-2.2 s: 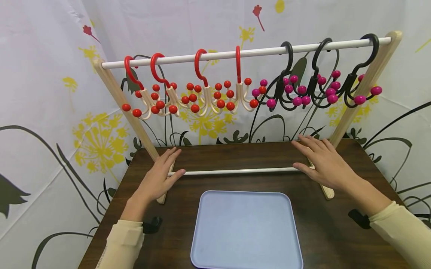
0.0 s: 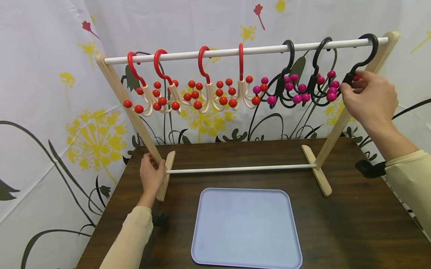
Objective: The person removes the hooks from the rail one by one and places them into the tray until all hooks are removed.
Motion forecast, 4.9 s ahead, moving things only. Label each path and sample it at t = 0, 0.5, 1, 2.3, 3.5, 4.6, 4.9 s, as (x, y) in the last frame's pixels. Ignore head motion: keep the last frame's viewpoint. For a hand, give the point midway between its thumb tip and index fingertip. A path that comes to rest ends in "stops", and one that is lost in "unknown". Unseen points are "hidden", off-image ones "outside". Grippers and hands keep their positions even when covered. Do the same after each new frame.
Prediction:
black hook with pink balls: (349, 78) (353, 72) (357, 63) (290, 193) (278, 199) stops
right hand: (340, 76) (342, 70) (346, 61) (280, 193) (272, 195) (315, 96) (307, 80)

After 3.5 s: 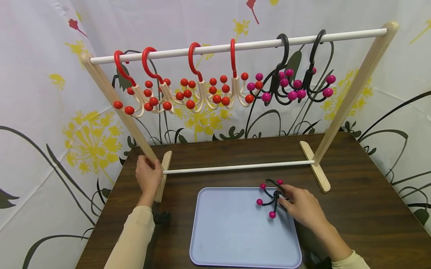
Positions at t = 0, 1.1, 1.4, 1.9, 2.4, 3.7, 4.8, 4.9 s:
black hook with pink balls: (308, 76) (308, 76) (308, 76) (308, 75) (312, 73) (342, 129) (295, 226) (294, 225)
right hand: (270, 193) (311, 92) (303, 76) (296, 77) (299, 79) (329, 134) (284, 227) (283, 227)

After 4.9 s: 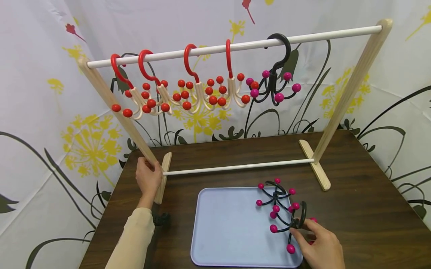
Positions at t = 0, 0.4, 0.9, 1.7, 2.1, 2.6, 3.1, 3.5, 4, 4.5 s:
black hook with pink balls: (294, 223) (292, 223) (285, 220) stops
right hand: (284, 226) (282, 224) (277, 218) (278, 217) (280, 218) (299, 202) (307, 149) (292, 96) (265, 77) (260, 84)

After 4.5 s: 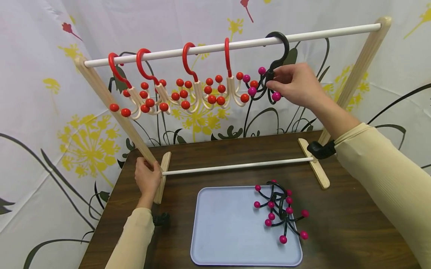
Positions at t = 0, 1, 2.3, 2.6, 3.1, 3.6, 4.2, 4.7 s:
black hook with pink balls: (269, 75) (305, 66) (293, 247) (285, 248) (282, 248) (285, 245) stops
right hand: (260, 83) (293, 72) (281, 248) (271, 249) (268, 249) (272, 245) (273, 245) (284, 244)

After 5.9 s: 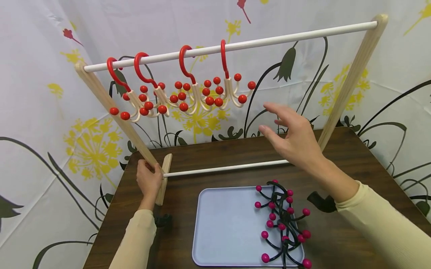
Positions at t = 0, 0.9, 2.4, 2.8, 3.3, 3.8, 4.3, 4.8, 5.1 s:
red and cream hook: (228, 84) (229, 84) (262, 73) (256, 121) (242, 169) (243, 186) (245, 193) stops
right hand: (253, 118) (222, 89) (250, 72) (245, 118) (231, 169) (233, 185) (237, 191) (240, 191) (241, 187)

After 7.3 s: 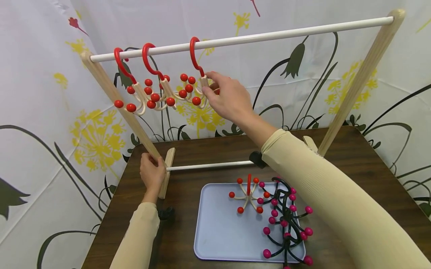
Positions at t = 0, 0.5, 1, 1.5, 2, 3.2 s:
red and cream hook: (203, 83) (209, 81) (231, 72) (250, 150) (248, 211) (255, 221)
right hand: (195, 82) (200, 83) (221, 75) (240, 150) (239, 210) (246, 225)

